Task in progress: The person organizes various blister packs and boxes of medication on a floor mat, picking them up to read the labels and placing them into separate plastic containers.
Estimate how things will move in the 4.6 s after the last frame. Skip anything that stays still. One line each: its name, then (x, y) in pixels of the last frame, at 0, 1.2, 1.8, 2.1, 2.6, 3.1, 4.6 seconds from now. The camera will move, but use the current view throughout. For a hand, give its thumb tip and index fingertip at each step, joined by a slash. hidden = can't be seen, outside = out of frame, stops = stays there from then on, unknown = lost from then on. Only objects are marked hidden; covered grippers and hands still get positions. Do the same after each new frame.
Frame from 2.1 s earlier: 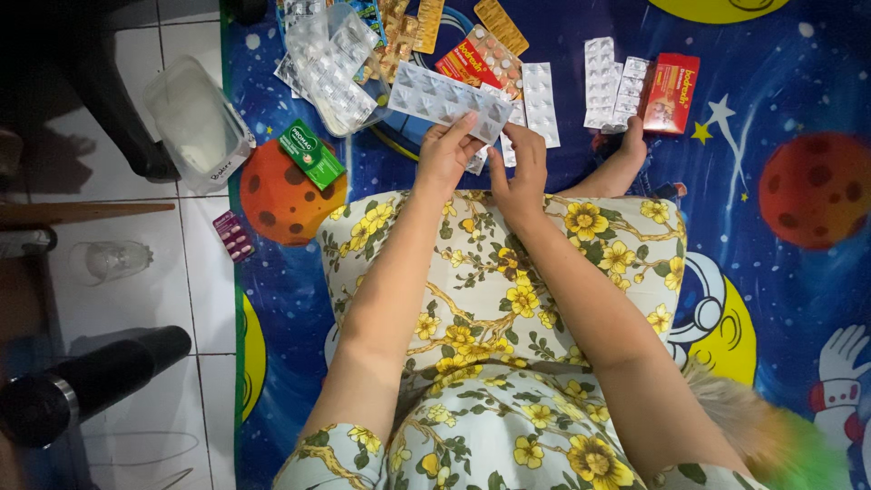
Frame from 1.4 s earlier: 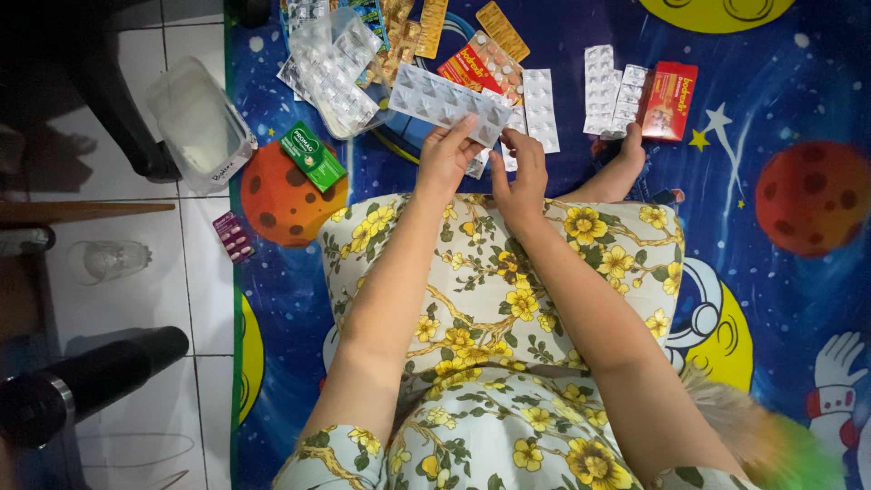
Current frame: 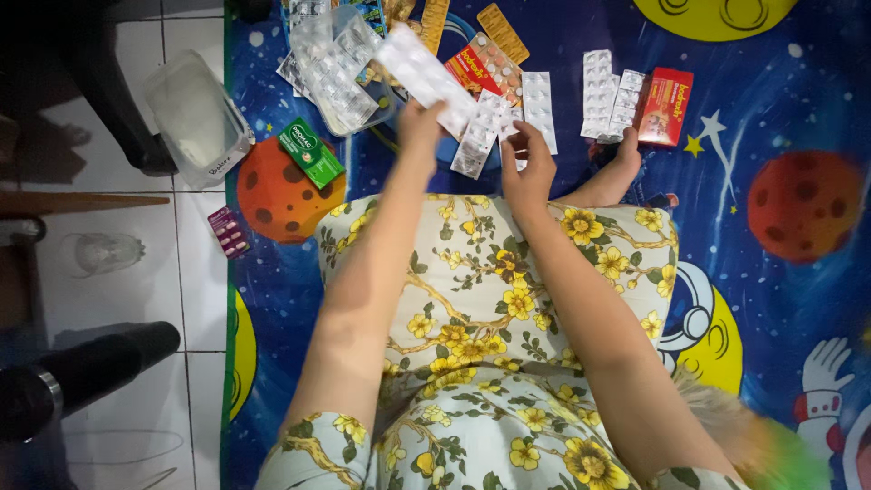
large silver blister pack: (425, 79) (324, 79) stops
large silver blister pack: (539, 112) (490, 98) (503, 96) (506, 95) (506, 90) (502, 95) (512, 86)
left hand: (445, 102)/(442, 99) (448, 98)/(443, 79) (454, 106)/(455, 95) (456, 105)/(456, 84) (453, 102)/(451, 73) (447, 108)/(445, 81) (454, 99)/(453, 68)
right hand: (505, 143)/(516, 123) (520, 141)/(545, 93) (537, 121)/(563, 74) (539, 121)/(564, 75) (544, 116)/(576, 73) (541, 119)/(569, 82) (551, 120)/(551, 111)

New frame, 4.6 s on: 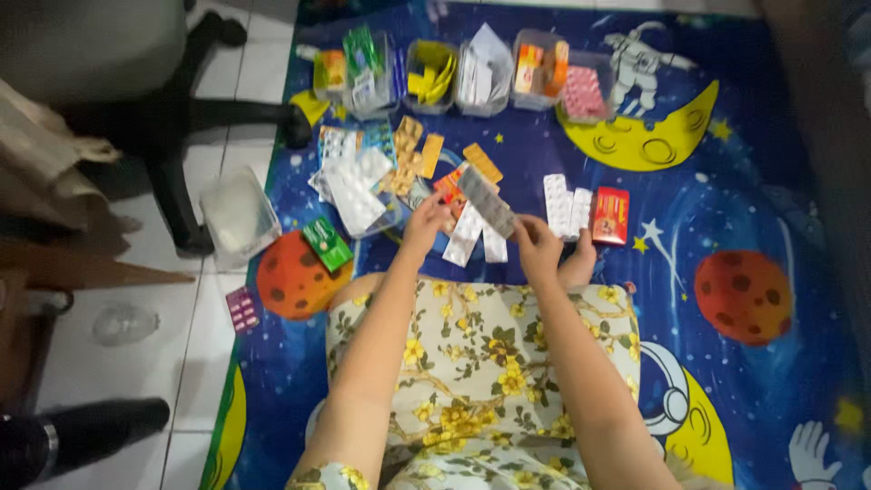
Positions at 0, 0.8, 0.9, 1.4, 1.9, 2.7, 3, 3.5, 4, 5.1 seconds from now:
large silver blister pack: (487, 200) (482, 181) (480, 180) (474, 184) (443, 179) (364, 189) (368, 196) stops
large silver blister pack: (465, 233) (465, 233) (465, 233) (465, 233) (465, 233) (462, 225) (456, 214) (469, 206) stops
left hand: (447, 212)/(445, 193) (454, 208)/(460, 195) (454, 208)/(461, 196) (456, 211)/(462, 197) (447, 206)/(443, 200) (366, 214)/(346, 194) (420, 217)/(413, 202) (463, 236)/(462, 223) (464, 233)/(460, 199) (462, 231)/(457, 194)
right hand: (517, 224)/(517, 219) (512, 215)/(511, 212) (510, 216)/(509, 215) (502, 220)/(503, 221) (497, 234)/(498, 232) (458, 263)/(464, 248) (469, 241)/(464, 231) (488, 234)/(485, 219) stops

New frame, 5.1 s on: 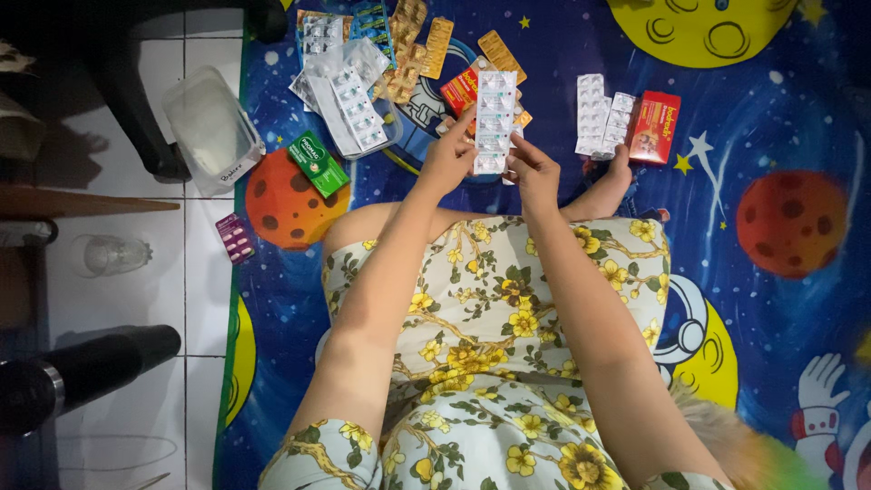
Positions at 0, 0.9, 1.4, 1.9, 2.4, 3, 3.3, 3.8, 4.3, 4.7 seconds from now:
large silver blister pack: (494, 122) (494, 125) (491, 125) (464, 112) (438, 101) (442, 110) (444, 112) (407, 88) (394, 97) (450, 107)
left hand: (476, 153)/(472, 103) (475, 155)/(474, 106) (479, 152)/(470, 108) (455, 117)/(476, 121) (457, 139)/(451, 120) (462, 128)/(462, 124) (464, 130)/(464, 124) (427, 118)/(413, 105) (420, 106)/(416, 97) (468, 121)/(469, 115)
right hand: (509, 160)/(513, 135) (509, 160)/(512, 137) (507, 160)/(510, 139) (462, 191)/(461, 156) (470, 183)/(469, 149) (472, 184)/(480, 145) (472, 185)/(480, 144) (478, 182)/(485, 142) stops

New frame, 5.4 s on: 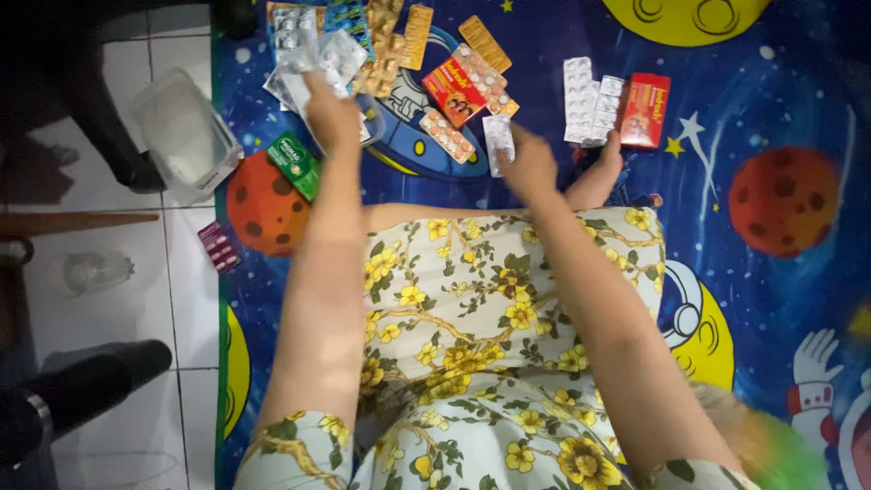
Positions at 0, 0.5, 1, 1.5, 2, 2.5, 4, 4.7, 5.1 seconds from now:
large silver blister pack: (316, 71) (339, 96) (328, 86) (327, 87) (324, 93) (323, 90) (338, 113) stops
small silver blister pack: (498, 142) (498, 142) (485, 115) (468, 121) (504, 110) (527, 110) (485, 99) stops
small white blister pack: (577, 95) (579, 74) (563, 79) stops
clear plastic container of blister packs: (333, 103) (333, 103) (329, 97) (318, 95) (313, 98) (312, 93) (357, 112) stops
left hand: (343, 102)/(309, 77) (338, 115)/(308, 61) (353, 106)/(321, 86) (357, 118)/(315, 94) (317, 115)/(292, 85) (300, 118)/(274, 91) (478, 137)/(483, 134) (474, 131)/(479, 133) (464, 118)/(476, 107)
right hand: (501, 153)/(510, 124) (554, 121)/(586, 106) (478, 149)/(512, 118) (483, 158)/(496, 124) (525, 122)/(524, 107) (579, 116)/(537, 98) (502, 139)/(500, 129) stops

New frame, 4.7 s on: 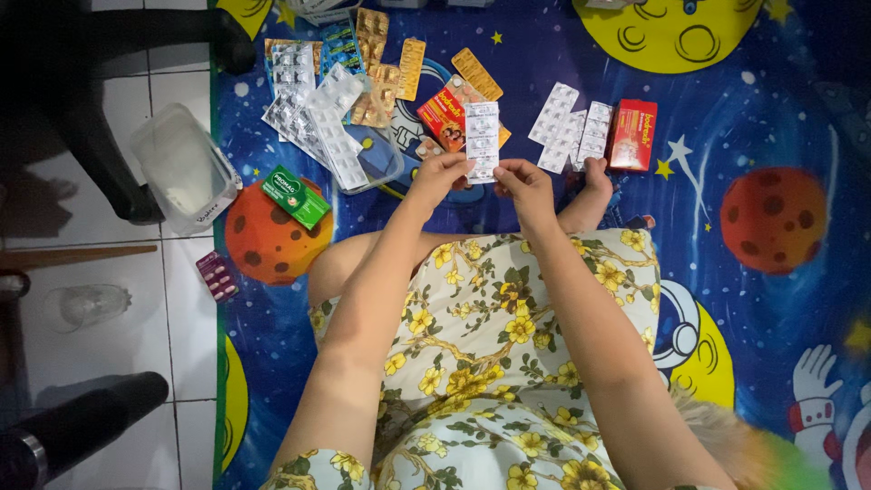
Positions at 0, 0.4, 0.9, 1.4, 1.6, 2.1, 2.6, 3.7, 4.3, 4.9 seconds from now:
small silver blister pack: (482, 142) (483, 140) (453, 143) (445, 145) (449, 145) (487, 161) (488, 152) (345, 117) (337, 129) (342, 149)
small white blister pack: (554, 113) (554, 113) (554, 113) (554, 113) (554, 113) (554, 113) (554, 113) (554, 113) (552, 115) (488, 135)
left hand: (470, 164)/(476, 165) (461, 153)/(472, 141) (423, 133)/(467, 138) (419, 134)/(465, 140) (423, 133)/(468, 137) (467, 158)/(498, 161) (478, 171)/(500, 164) (367, 138)/(347, 119) (367, 155)/(356, 144) (474, 156)/(476, 146)
right hand: (499, 171)/(496, 168) (497, 170)/(497, 163) (456, 210)/(457, 180) (466, 206)/(467, 185) (471, 201)/(474, 179) (482, 189)/(498, 148) (482, 186)/(498, 140) (479, 198)/(493, 157) (517, 155)/(530, 143) (519, 159)/(516, 147)

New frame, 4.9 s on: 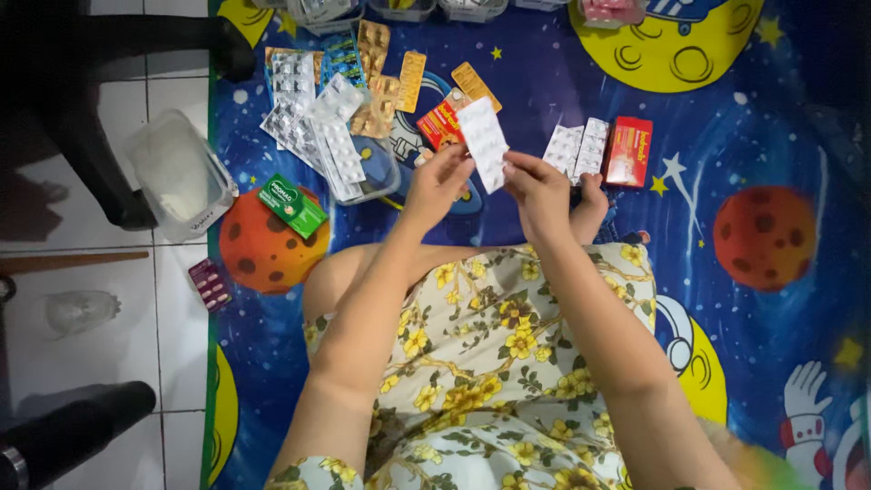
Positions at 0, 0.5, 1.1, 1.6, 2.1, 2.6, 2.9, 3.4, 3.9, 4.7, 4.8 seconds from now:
small white blister pack: (483, 144) (470, 143) (474, 143) (476, 142) (472, 151) (473, 148) (473, 147) (458, 151) (452, 146) stops
left hand: (469, 165)/(470, 155) (462, 155)/(466, 156) (459, 151)/(468, 151) (461, 151)/(469, 154) (456, 158)/(462, 163) (455, 152)/(464, 156) (456, 157)/(451, 143) (436, 146)/(463, 155) (459, 158)/(466, 153) stops
right hand: (512, 168)/(509, 156) (502, 178)/(500, 167) (495, 187)/(494, 177) (495, 187)/(495, 176) (489, 194)/(490, 185) (493, 189)/(491, 177) (496, 184)/(495, 172) (462, 204)/(466, 183) (464, 203)/(460, 181) (464, 204)/(461, 191) (463, 204)/(461, 191)

